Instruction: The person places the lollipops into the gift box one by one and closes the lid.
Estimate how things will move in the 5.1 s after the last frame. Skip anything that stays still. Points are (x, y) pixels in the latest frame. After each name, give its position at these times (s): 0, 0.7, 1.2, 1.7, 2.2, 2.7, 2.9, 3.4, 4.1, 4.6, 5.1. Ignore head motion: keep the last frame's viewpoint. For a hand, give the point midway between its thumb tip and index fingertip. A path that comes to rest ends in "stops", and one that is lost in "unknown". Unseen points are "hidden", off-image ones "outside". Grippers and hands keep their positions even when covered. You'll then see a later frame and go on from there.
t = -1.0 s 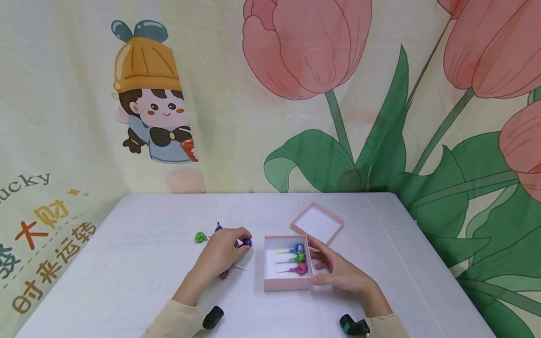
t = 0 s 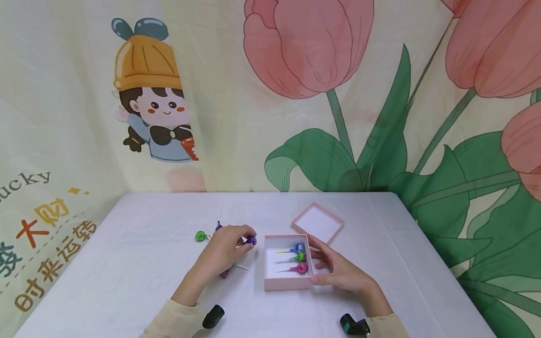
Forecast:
purple lollipop: (251, 240) (256, 242) (260, 243) (263, 245) (265, 247) (276, 249) (282, 248) (293, 254) (300, 261) (303, 263) (305, 269)
left hand: (242, 240) (247, 241) (252, 242) (253, 244) (256, 245) (265, 246) (272, 247) (281, 254) (289, 260) (291, 263) (290, 267)

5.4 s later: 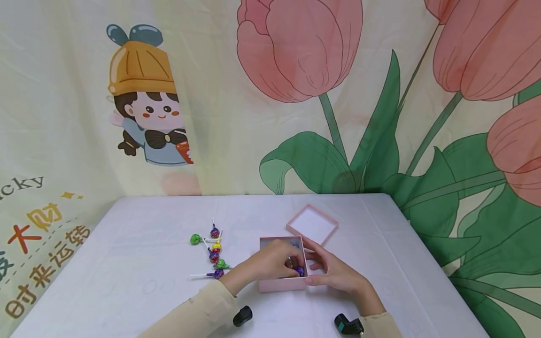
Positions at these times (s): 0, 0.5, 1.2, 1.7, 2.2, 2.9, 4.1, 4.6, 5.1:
purple lollipop: (214, 232) (214, 232) (214, 232) (214, 232) (214, 232) (215, 232) (216, 228) (224, 223) (240, 223)
left hand: (285, 269) (284, 272) (283, 268) (251, 233) (217, 227) (207, 234) (207, 230) (214, 224) (230, 226)

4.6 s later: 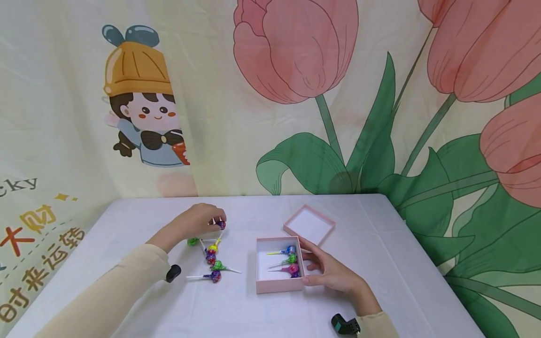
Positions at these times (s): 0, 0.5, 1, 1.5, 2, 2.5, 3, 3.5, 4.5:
purple lollipop: (221, 223) (237, 224) (254, 227) (267, 232) (278, 237) (283, 241) (286, 245) (285, 249) (285, 252)
left hand: (211, 225) (227, 227) (242, 230) (256, 235) (267, 239) (272, 244) (274, 247) (273, 249) (273, 252)

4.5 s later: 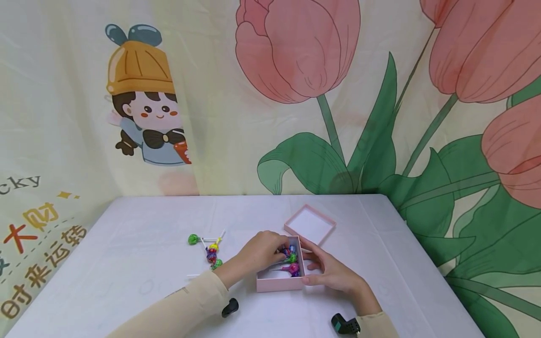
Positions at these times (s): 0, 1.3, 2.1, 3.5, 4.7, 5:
yellow lollipop: (214, 247) (214, 247) (214, 247) (214, 247) (224, 244) (225, 244)
left hand: (273, 251) (273, 252) (260, 232) (210, 236) (215, 244) (215, 245)

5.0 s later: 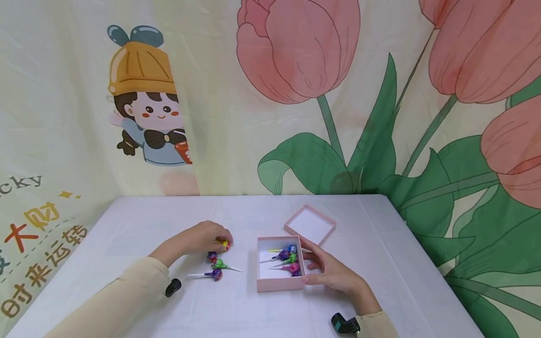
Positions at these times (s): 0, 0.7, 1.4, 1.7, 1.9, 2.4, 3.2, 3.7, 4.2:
yellow lollipop: (226, 244) (234, 235) (258, 234) (268, 235) (274, 236) (283, 239) (289, 250) (288, 255) (288, 258)
left hand: (216, 245) (225, 236) (248, 235) (257, 236) (263, 236) (273, 239) (277, 251) (275, 255) (275, 257)

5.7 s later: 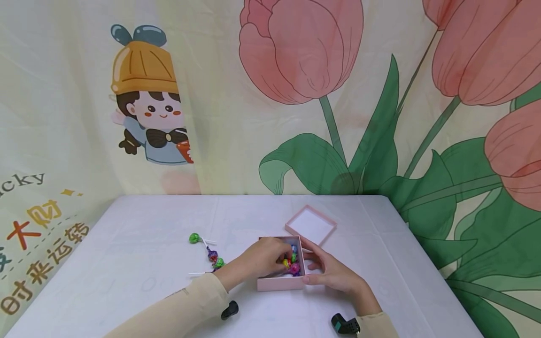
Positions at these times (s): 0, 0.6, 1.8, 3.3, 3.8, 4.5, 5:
green lollipop: (194, 238) (194, 238) hidden (196, 233) (199, 225) (204, 226) (208, 228)
left hand: (274, 261) (272, 256) (208, 234) (189, 232) (193, 225) (195, 226) (197, 227)

